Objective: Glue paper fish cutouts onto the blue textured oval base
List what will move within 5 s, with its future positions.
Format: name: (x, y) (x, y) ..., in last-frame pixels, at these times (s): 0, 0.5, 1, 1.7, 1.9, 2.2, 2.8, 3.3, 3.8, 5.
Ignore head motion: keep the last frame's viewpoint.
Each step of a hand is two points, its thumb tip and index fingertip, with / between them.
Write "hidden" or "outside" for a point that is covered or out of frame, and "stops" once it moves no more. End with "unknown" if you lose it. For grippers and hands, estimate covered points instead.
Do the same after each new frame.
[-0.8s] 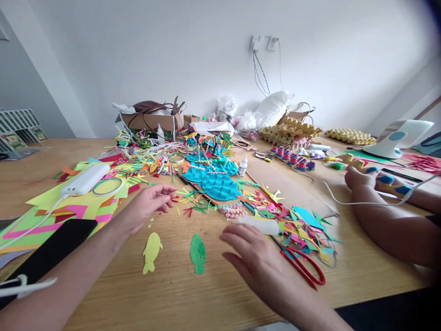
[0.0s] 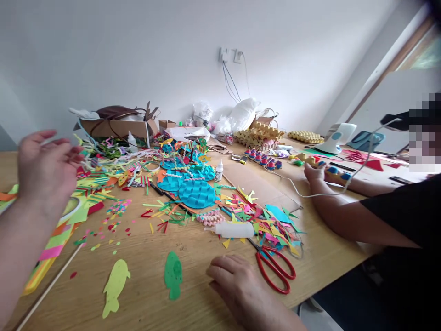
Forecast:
pale pink spiral coil: hidden hidden hidden (210, 212) (204, 226) (194, 244) (183, 262) (184, 260) (184, 259) hidden
left hand: (72, 141)/(62, 128) (136, 170)/(138, 171) (201, 217)/(204, 216) (203, 210)/(201, 214) (194, 224)/(193, 227) (183, 247)/(183, 245) (179, 261)/(178, 259) (186, 266)/(183, 261) (186, 260)/(183, 260) (174, 264)/(175, 279)
right hand: (214, 278)/(211, 287) (266, 240)/(260, 239) (227, 216)/(224, 218) (227, 213)/(221, 202) (218, 227)/(213, 227) (208, 245)/(205, 248) (194, 269)/(193, 252) (189, 260)/(188, 272) (186, 258)/(186, 266) (190, 260)/(188, 266)

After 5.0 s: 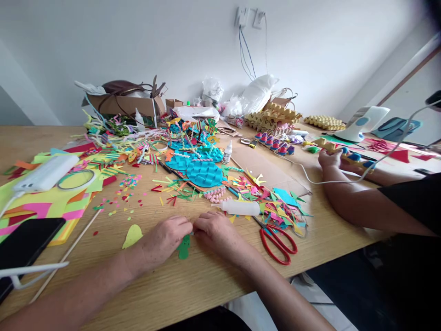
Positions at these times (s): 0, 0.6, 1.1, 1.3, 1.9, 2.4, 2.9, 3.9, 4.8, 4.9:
left hand: (183, 232)/(184, 244) (176, 230)/(181, 236) (172, 234)/(188, 238) (174, 234)/(189, 237) (175, 235)/(190, 239) (170, 237)/(189, 238) stops
right hand: (198, 230)/(195, 235) (191, 231)/(191, 234) (189, 234)/(189, 235) (190, 235)/(190, 236) (189, 232)/(189, 235) (188, 235)/(191, 238) (187, 235)/(191, 238) (188, 232)/(192, 237) (198, 232)/(190, 226) (204, 231)/(196, 223)

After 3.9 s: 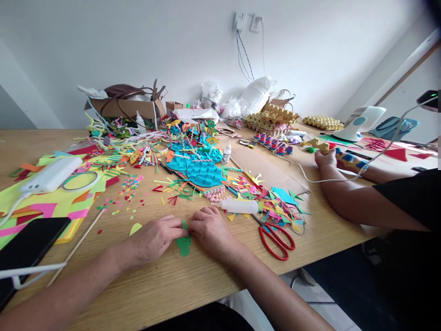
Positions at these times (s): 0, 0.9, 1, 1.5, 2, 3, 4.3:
right hand: (189, 230)/(192, 235) (198, 230)/(191, 223) (204, 228)/(197, 221) (203, 225)/(198, 228) (203, 236)/(197, 232) (191, 232)/(192, 231) (195, 235)/(190, 235)

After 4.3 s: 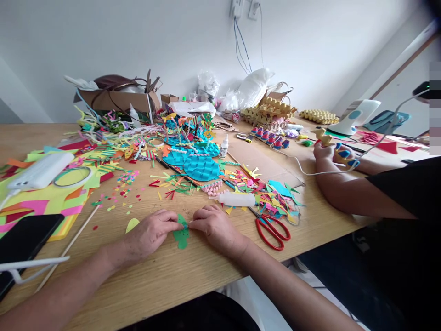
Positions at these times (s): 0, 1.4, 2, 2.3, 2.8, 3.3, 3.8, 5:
green paper fish cutout: (181, 233) (181, 233) (181, 233) (181, 233) (181, 233) (181, 233) (180, 232) (171, 216)
pale pink spiral coil: hidden hidden (188, 225) (190, 223) (188, 222) (186, 221) (184, 221) (182, 211)
left hand: (168, 225)/(185, 230) (165, 224)/(185, 227) (164, 219)/(180, 218) (164, 214)/(177, 208) (164, 214)/(176, 206) (164, 213)/(175, 205) (179, 218)/(181, 222) (174, 205)/(176, 208)
right hand: (192, 228)/(188, 228) (192, 226)/(186, 225) (195, 222)/(187, 222) (191, 215)/(186, 216) (183, 213)/(179, 215) (183, 215)/(179, 216) (188, 216)/(184, 215) (189, 207)/(188, 210)

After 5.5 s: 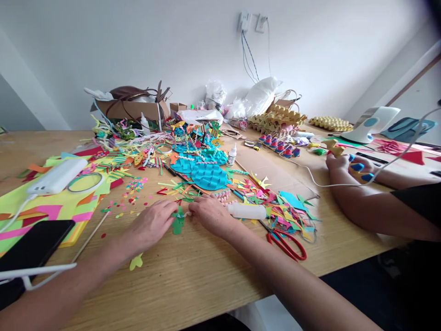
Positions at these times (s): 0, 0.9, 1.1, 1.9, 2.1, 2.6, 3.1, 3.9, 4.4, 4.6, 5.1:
yellow paper fish cutout: (136, 260) (136, 260) (136, 260) (136, 260) (132, 253) (134, 249) (176, 245) (188, 250) (185, 259) (188, 267) (194, 255)
pale pink spiral coil: (187, 214) hidden hidden (197, 213) stops
left hand: (172, 216)/(178, 217) (165, 219)/(180, 219) (165, 219)/(181, 219) (137, 230)/(153, 226) (130, 239)/(146, 236) (137, 236)/(141, 233) (175, 234)/(181, 239) (165, 262)/(183, 263) (185, 243)/(184, 243) (185, 254)/(189, 244) (176, 255)/(191, 255)
right hand: (194, 213)/(193, 215) (189, 221)/(190, 222) (188, 221)/(190, 222) (204, 221)/(195, 222) (206, 236)/(199, 240) (227, 230)/(227, 233) (187, 245)/(186, 246) (201, 250)/(193, 252) (192, 254)/(192, 255) (199, 254)/(194, 260) (203, 242)/(201, 248)

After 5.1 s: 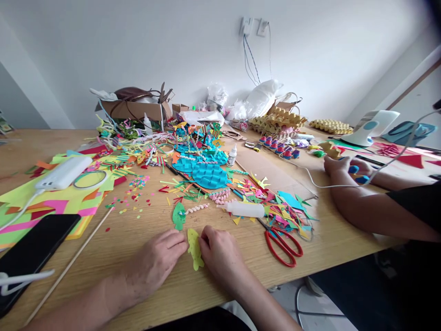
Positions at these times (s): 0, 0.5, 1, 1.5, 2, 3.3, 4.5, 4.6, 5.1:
translucent glue bottle with yellow label: (245, 210) (245, 210) (245, 202) (243, 199) (237, 199) (269, 186) (299, 198) (298, 200) (272, 211)
green paper fish cutout: (179, 216) (179, 216) (179, 216) (179, 216) (186, 220) (185, 224) (184, 224) (183, 224) (183, 213)
yellow paper fish cutout: (194, 248) (200, 238) stops
pale pink spiral coil: (197, 208) (197, 208) (197, 208) (197, 208) (206, 212) (207, 211) (206, 212) (205, 211) (202, 209)
left hand: (178, 248)/(192, 249) (191, 243)/(201, 244) (194, 244)/(203, 242) (207, 242)/(219, 240) (184, 210)/(193, 215) (198, 215)/(205, 218) (198, 212)/(203, 214) (196, 210)/(202, 213) (191, 198)/(197, 196)
right hand: (204, 238)/(202, 243) (225, 219)/(224, 215) (249, 210)/(243, 195) (243, 210)/(238, 202) (236, 209)/(232, 201) (268, 191)/(265, 183) (299, 206)/(293, 192) (298, 207)/(293, 194) (273, 219)/(268, 203)

